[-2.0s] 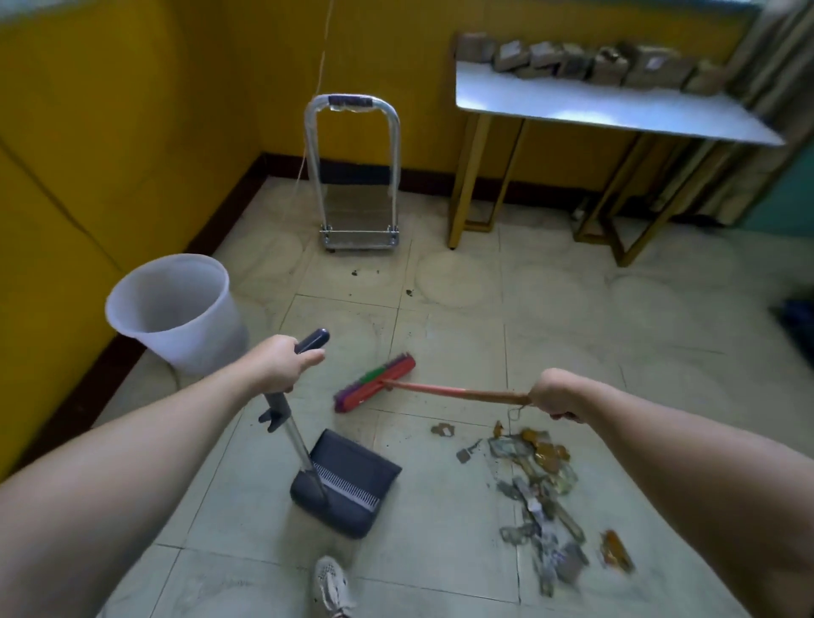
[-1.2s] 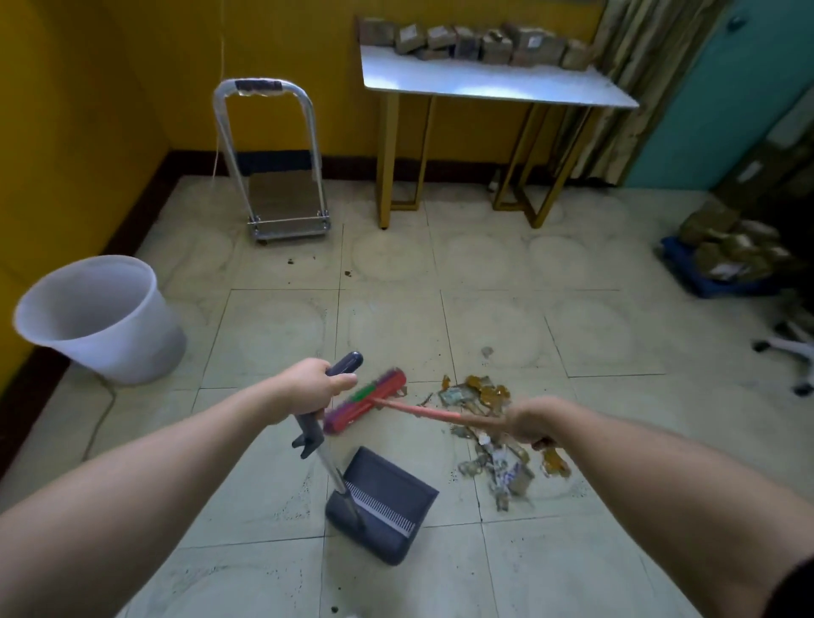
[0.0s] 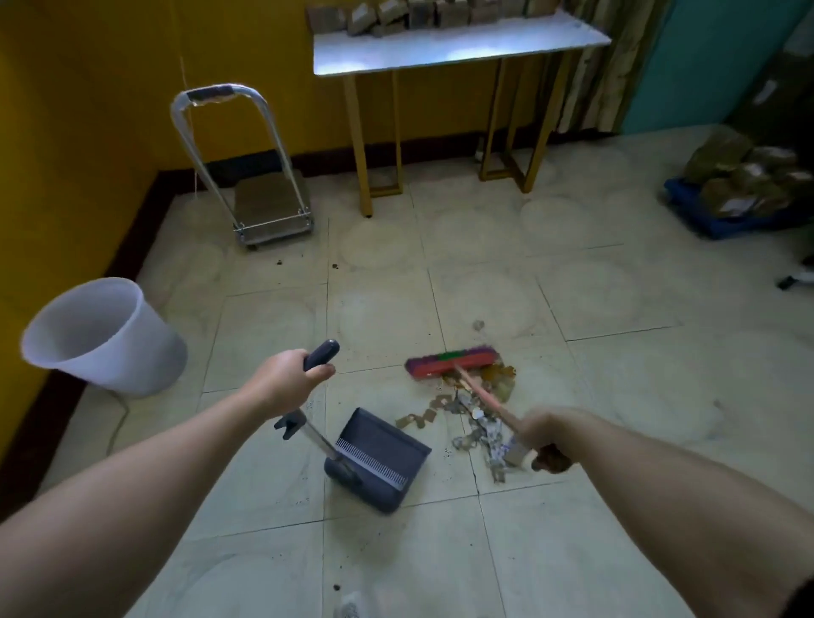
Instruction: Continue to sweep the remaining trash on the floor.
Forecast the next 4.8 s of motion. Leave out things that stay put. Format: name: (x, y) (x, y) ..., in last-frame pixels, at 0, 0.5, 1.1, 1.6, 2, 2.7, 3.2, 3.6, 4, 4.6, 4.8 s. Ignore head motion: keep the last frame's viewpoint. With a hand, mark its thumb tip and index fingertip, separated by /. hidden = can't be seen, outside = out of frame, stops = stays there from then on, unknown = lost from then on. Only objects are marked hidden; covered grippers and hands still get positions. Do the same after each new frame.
red broom with wooden handle: (476, 389) (484, 335) (510, 339) (483, 379) (510, 450) (400, 395) (362, 420) (452, 425) (475, 386) (501, 394) (479, 418)
dark gray long-handled dustpan: (366, 459) (378, 435) (421, 395) (338, 421) (311, 453) (233, 498) (269, 535) (306, 595) (361, 543) (395, 461) (372, 459)
pile of cardboard and tape scraps: (481, 418) (486, 422) (486, 422) (486, 422) (486, 422) (486, 422) (486, 422) (466, 461) (479, 451) (477, 421) (462, 423)
left hand: (334, 365)/(315, 381) (367, 315)/(346, 333) (402, 303)/(384, 314) (362, 324)/(340, 333) (327, 356)/(305, 364) (277, 364)/(252, 374) (265, 412)/(242, 428) (297, 419)/(268, 437) (339, 406)/(316, 420) (391, 363)/(371, 377) (387, 356)/(365, 369)
right hand: (525, 438)/(526, 441) (544, 384)/(545, 399) (545, 392)/(542, 394) (523, 457)/(526, 480) (499, 502)/(493, 497) (433, 502)/(435, 507) (467, 447)/(466, 444) (581, 449)/(575, 437) (583, 446)/(583, 443) (545, 460)/(535, 470) (544, 501)/(536, 510)

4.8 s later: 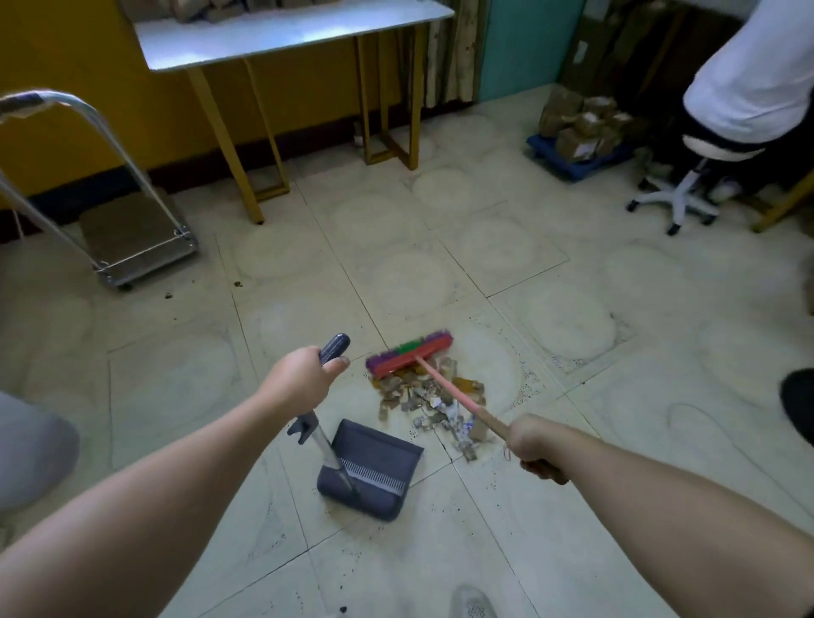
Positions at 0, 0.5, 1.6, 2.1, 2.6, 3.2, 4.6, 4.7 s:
red broom with wooden handle: (449, 387) (468, 400) (414, 407) (382, 383) (424, 422) (420, 392) (505, 451) (497, 471)
dark gray long-handled dustpan: (360, 466) (333, 484) (316, 480) (345, 461) (351, 468) (349, 462) (346, 488) (350, 491)
pile of cardboard and tape scraps: (432, 399) (379, 405) (379, 405) (379, 405) (409, 422) (388, 411) (405, 454) (403, 458)
left hand: (343, 355)/(323, 377) (342, 364)/(314, 383) (336, 362)/(314, 375) (350, 348)/(331, 365) (354, 345)/(333, 362) (359, 346)/(338, 362) (381, 368)/(352, 383) (384, 369)/(356, 386)
right hand: (528, 442)/(525, 452) (543, 485)/(536, 501) (404, 467)/(404, 455) (425, 424)/(424, 427) (512, 476)/(515, 490) (448, 442)/(441, 442) (547, 534)/(544, 538) (546, 559)/(543, 566)

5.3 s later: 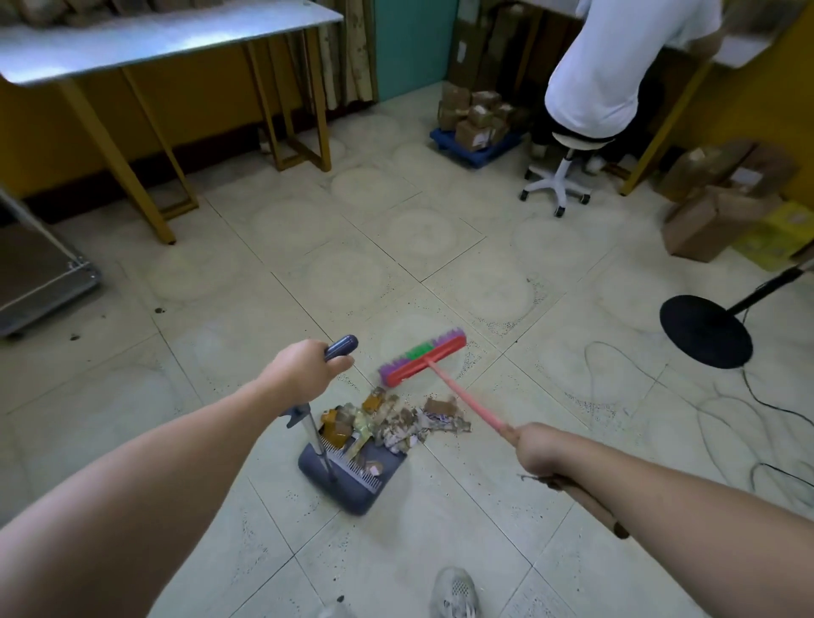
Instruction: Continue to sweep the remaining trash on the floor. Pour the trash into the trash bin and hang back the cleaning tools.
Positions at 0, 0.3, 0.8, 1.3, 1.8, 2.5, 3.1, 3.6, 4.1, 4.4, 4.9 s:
red broom with wooden handle: (463, 394) (509, 428) (475, 456) (456, 409) (452, 481) (489, 503) (477, 443) (460, 516) (433, 546) (333, 532) (36, 418)
dark gray long-handled dustpan: (342, 466) (351, 486) (377, 525) (406, 526) (381, 534) (388, 550) (399, 549) (401, 543) (361, 589) (231, 602) outside
pile of cardboard and tape scraps: (382, 426) (386, 439) (397, 489) (414, 479) (401, 509) (399, 528) (413, 520) (423, 521) (374, 568) (240, 572) outside
left hand: (348, 354)/(323, 372) (367, 371)/(343, 388) (374, 388)/(353, 413) (375, 391)/(358, 415) (375, 389)/(358, 415) (382, 406)/(365, 431) (380, 409)/(363, 434) (384, 413)/(362, 428) (272, 455)/(265, 488) (81, 481)/(75, 498) outside
right hand: (535, 447)/(518, 436) (550, 489)/(547, 477) (574, 524)/(551, 514) (519, 450)/(509, 444) (540, 521)/(530, 529) (560, 573)/(541, 557) (555, 484)/(534, 481) (538, 553)/(528, 565) (514, 585)/(506, 591) (420, 531)/(414, 552) (177, 420)/(184, 422)

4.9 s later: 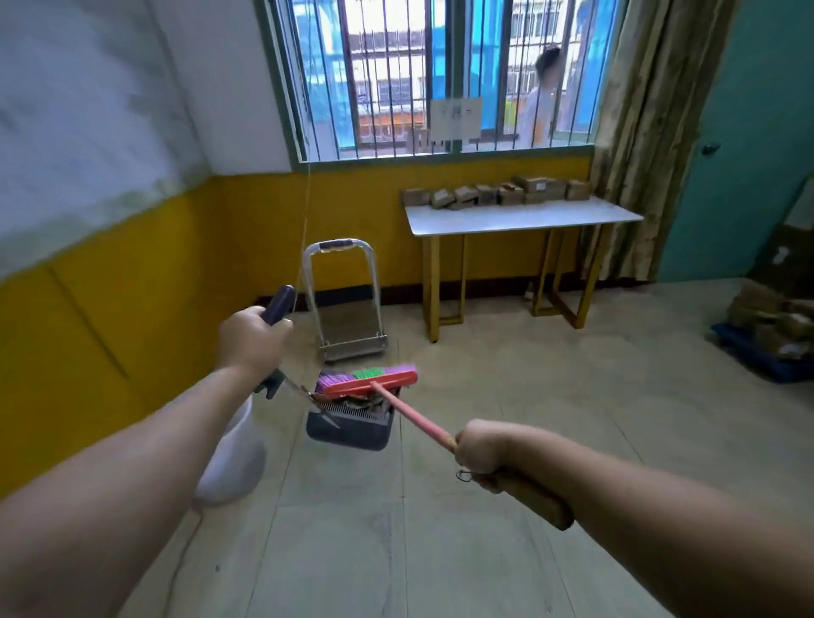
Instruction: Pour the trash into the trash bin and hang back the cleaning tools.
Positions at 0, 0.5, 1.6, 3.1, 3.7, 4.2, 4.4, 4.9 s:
red broom with wooden handle: (412, 414) (295, 338) (249, 328) (277, 309) (283, 306) (275, 300) (269, 290) (335, 283)
dark gray long-handled dustpan: (343, 418) (228, 333) (187, 351) (199, 334) (194, 325) (170, 300) (168, 292) (227, 283)
pile of cardboard and tape scraps: (357, 401) (240, 330) (214, 352) (225, 347) (226, 350) (236, 369) (236, 369) hidden
left hand: (287, 317)/(283, 330) (153, 263)/(146, 276) (178, 373)/(162, 385) (184, 365)/(185, 368) (177, 376)/(175, 384) (153, 367)/(151, 375) (143, 359)/(146, 364) (193, 325)/(197, 330)
right hand: (473, 457)/(468, 462) (345, 368)/(342, 373) (271, 339)/(273, 346) (329, 314)/(323, 313) (328, 309)/(321, 309) (322, 307)/(316, 305) (317, 300)/(314, 299) (376, 299)/(375, 298)

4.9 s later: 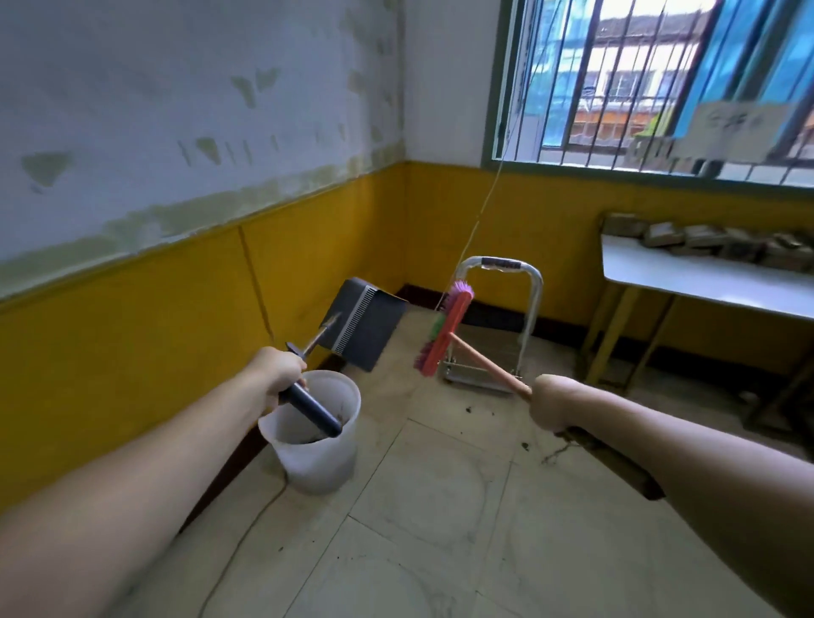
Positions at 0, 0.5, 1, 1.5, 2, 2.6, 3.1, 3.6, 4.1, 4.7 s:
red broom with wooden handle: (488, 364) (736, 455) outside outside outside outside outside outside outside outside
dark gray long-handled dustpan: (355, 324) (568, 385) (762, 508) (774, 617) outside outside outside outside outside outside
left hand: (301, 367)/(304, 373) (490, 389)/(494, 388) (662, 473)/(663, 475) (685, 509)/(693, 518) (759, 609)/(755, 616) (780, 594)/(775, 587) (736, 616)/(665, 540) outside/(782, 612) outside outside
right hand: (542, 417)/(540, 409) outside outside outside outside outside outside outside outside outside

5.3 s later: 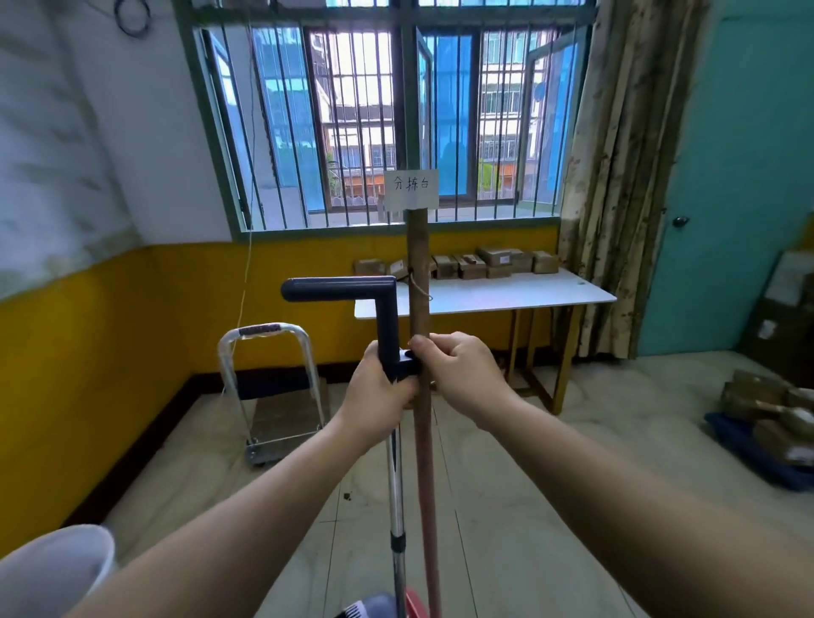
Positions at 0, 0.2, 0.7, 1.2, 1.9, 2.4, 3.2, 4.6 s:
red broom with wooden handle: (424, 433) (417, 427) (422, 369) (411, 358) (389, 387) (379, 409) (369, 447) (375, 347)
dark gray long-handled dustpan: (396, 491) (386, 485) (392, 393) (381, 383) (361, 436) (349, 453) (340, 481) (385, 499)
left hand: (423, 372)/(412, 343) (419, 355)/(404, 330) (429, 295)/(402, 263) (360, 236)/(424, 277) (389, 295)/(400, 317) (385, 324)/(395, 346) (383, 362)/(388, 382) (387, 350)/(386, 339)
right hand: (415, 330)/(404, 358) (417, 343)/(413, 333) (374, 404)/(423, 359) (368, 399)/(414, 357) (415, 295)/(412, 278) (387, 253)/(387, 266) (400, 181)/(394, 183) (361, 276)/(350, 264)

